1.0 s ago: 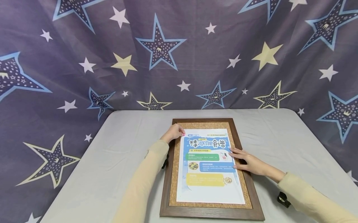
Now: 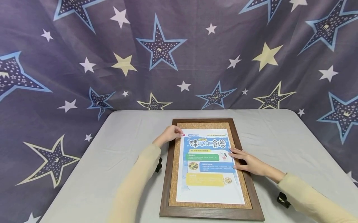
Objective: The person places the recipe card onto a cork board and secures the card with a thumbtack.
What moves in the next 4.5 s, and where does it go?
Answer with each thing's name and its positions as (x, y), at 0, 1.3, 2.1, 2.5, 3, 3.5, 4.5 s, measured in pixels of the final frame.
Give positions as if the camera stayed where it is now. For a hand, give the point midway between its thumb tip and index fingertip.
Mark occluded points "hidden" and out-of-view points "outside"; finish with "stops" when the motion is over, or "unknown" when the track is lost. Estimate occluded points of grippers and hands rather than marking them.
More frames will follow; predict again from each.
left hand: (180, 134) (164, 141) (154, 145) (151, 148) (151, 149) stops

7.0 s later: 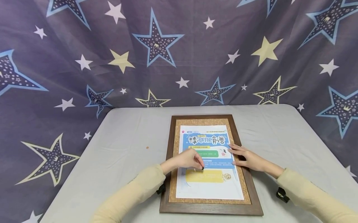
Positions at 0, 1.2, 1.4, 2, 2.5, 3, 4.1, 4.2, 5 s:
black thumbtack: (202, 168) (227, 181) (232, 184) (236, 191) (238, 194) stops
left hand: (199, 167) (223, 179) (228, 182) (232, 189) stops

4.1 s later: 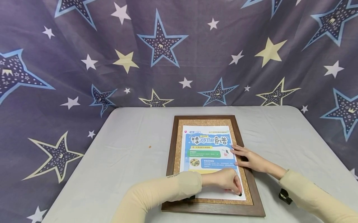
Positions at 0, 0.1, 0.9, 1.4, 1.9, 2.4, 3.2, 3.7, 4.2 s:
left hand: (236, 192) (236, 192) (236, 191) (229, 189) (219, 178) (205, 166) (176, 152) (164, 150) (154, 148)

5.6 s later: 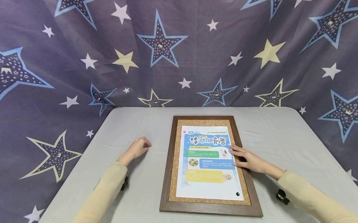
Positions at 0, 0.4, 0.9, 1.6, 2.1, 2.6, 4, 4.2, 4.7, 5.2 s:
orange thumbtack: (148, 147) (148, 147) (149, 147) (149, 147) (149, 146) (151, 148) (164, 160) (166, 163) (170, 168) (176, 178)
left hand: (147, 147) (147, 147) (147, 146) (147, 145) (147, 145) (148, 147) (161, 158) (163, 161) (168, 167) (173, 177)

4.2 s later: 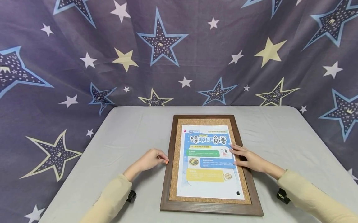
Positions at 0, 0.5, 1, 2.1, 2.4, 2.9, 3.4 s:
orange thumbtack: (167, 162) (171, 168) (176, 178) (180, 191) stops
left hand: (163, 161) (168, 166) (174, 176) (177, 189) stops

